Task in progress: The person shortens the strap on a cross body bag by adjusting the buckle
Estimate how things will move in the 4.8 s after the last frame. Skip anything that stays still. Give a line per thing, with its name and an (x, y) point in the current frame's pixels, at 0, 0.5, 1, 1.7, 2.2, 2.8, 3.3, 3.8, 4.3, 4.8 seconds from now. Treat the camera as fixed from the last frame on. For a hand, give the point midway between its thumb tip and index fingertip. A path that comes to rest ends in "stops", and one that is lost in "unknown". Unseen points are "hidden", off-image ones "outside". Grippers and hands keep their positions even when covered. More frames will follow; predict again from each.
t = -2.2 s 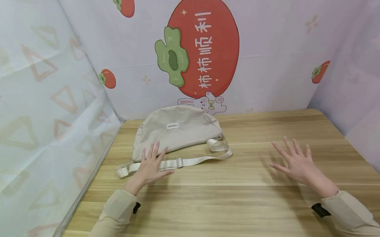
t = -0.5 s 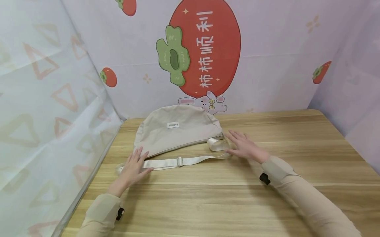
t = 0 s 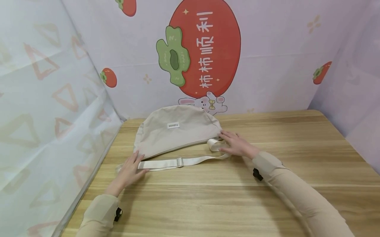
beige crossbody bag with adjustable strap: (177, 131) (177, 131) (184, 131) (201, 130) (213, 129) (219, 129) stops
left hand: (145, 163) (143, 164) (150, 164) (166, 160) (177, 158) (182, 157) (187, 158) (194, 161) (200, 165) (201, 169)
right hand: (220, 142) (219, 142) (227, 143) (246, 145) (260, 148) (267, 150) (261, 148) (239, 151) (218, 159) (212, 167)

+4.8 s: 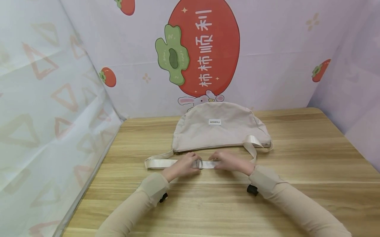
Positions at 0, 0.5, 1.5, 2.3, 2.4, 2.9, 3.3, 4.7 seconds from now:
left hand: (201, 167) (201, 167) (204, 163) stops

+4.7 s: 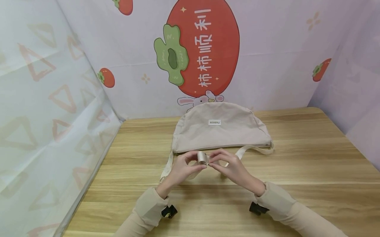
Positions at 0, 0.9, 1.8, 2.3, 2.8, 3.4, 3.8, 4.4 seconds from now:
left hand: (205, 162) (203, 160) (206, 162) (208, 161) (206, 163) (196, 167) (190, 168) (180, 169)
right hand: (210, 166) (213, 167) (212, 168) (211, 166) (213, 165) (219, 163) stops

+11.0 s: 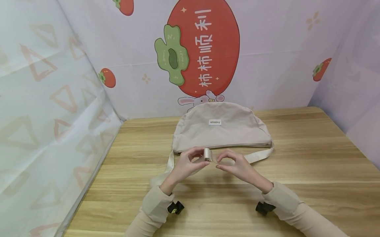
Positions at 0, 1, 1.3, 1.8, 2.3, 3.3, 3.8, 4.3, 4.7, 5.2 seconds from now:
left hand: (208, 157) (210, 158) (213, 157) (219, 158) (219, 159) (208, 166) (199, 165) (192, 166) (202, 161) (216, 155)
right hand: (218, 166) (221, 166) (223, 162) (224, 160) (224, 161) (227, 160) (228, 159) (228, 158) stops

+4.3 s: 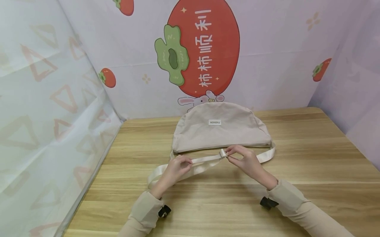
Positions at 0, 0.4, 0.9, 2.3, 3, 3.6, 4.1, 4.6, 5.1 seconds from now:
left hand: (192, 166) (202, 161) (216, 155) (217, 151) (214, 148) (216, 149) (219, 153) (220, 155) (221, 157)

